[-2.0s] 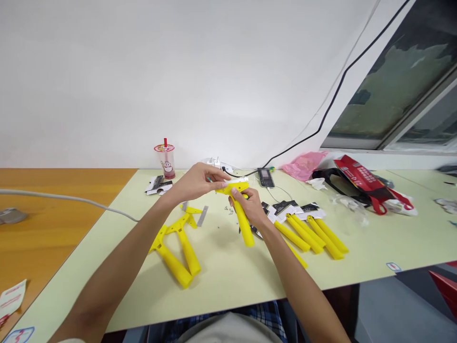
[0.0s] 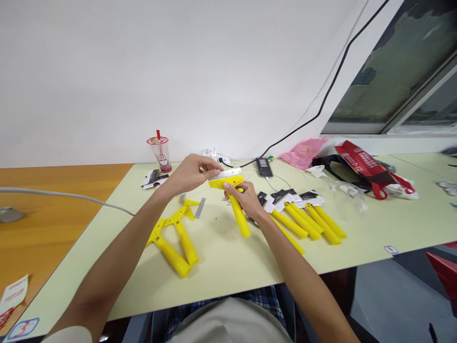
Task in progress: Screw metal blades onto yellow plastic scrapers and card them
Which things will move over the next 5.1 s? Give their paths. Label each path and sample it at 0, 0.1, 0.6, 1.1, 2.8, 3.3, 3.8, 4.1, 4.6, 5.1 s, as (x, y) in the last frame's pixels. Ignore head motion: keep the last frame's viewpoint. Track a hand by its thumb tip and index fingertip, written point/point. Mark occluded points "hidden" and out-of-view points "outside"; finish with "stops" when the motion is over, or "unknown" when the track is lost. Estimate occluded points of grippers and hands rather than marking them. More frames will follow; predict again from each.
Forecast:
yellow plastic scraper: (236, 203) (236, 203) (238, 204) (238, 203) (237, 201) (238, 168) (225, 157) (221, 161) (243, 178) (207, 186)
metal scraper blade: (227, 173) (227, 173) (225, 175) (228, 176) (230, 174) (214, 136) (199, 125) (200, 134) (228, 154) (232, 158)
green and yellow screwdriver: hidden hidden hidden hidden hidden hidden hidden (275, 175) (258, 162) (252, 166)
left hand: (223, 172)/(224, 173) (223, 172)/(224, 174) (221, 171)/(222, 174) (228, 176)/(228, 178) (229, 178)/(228, 175) (213, 148)/(211, 144) (196, 138)/(196, 133) (199, 143)/(198, 139) (223, 168)/(223, 165) (228, 179)/(231, 172)
right hand: (222, 184)/(227, 199) (222, 183)/(228, 199) (222, 185)/(229, 200) (224, 183)/(229, 200) (226, 180)/(228, 193) (275, 176)/(271, 174) unknown

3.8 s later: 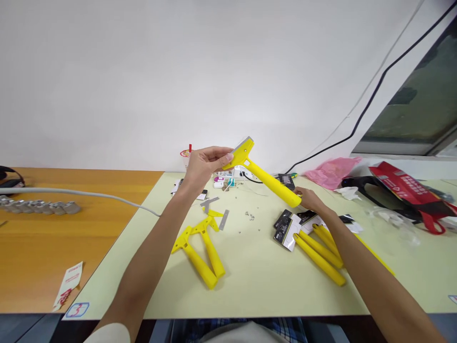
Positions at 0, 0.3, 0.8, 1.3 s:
yellow plastic scraper: (261, 174) (255, 177) (273, 195) (237, 199)
metal scraper blade: (240, 145) (237, 151) (258, 170) (262, 175)
green and yellow screwdriver: hidden (302, 193) (290, 181) (285, 184)
left hand: (237, 156)/(234, 151) (236, 159)/(233, 155) (253, 183)/(252, 180) (257, 194)/(259, 187)

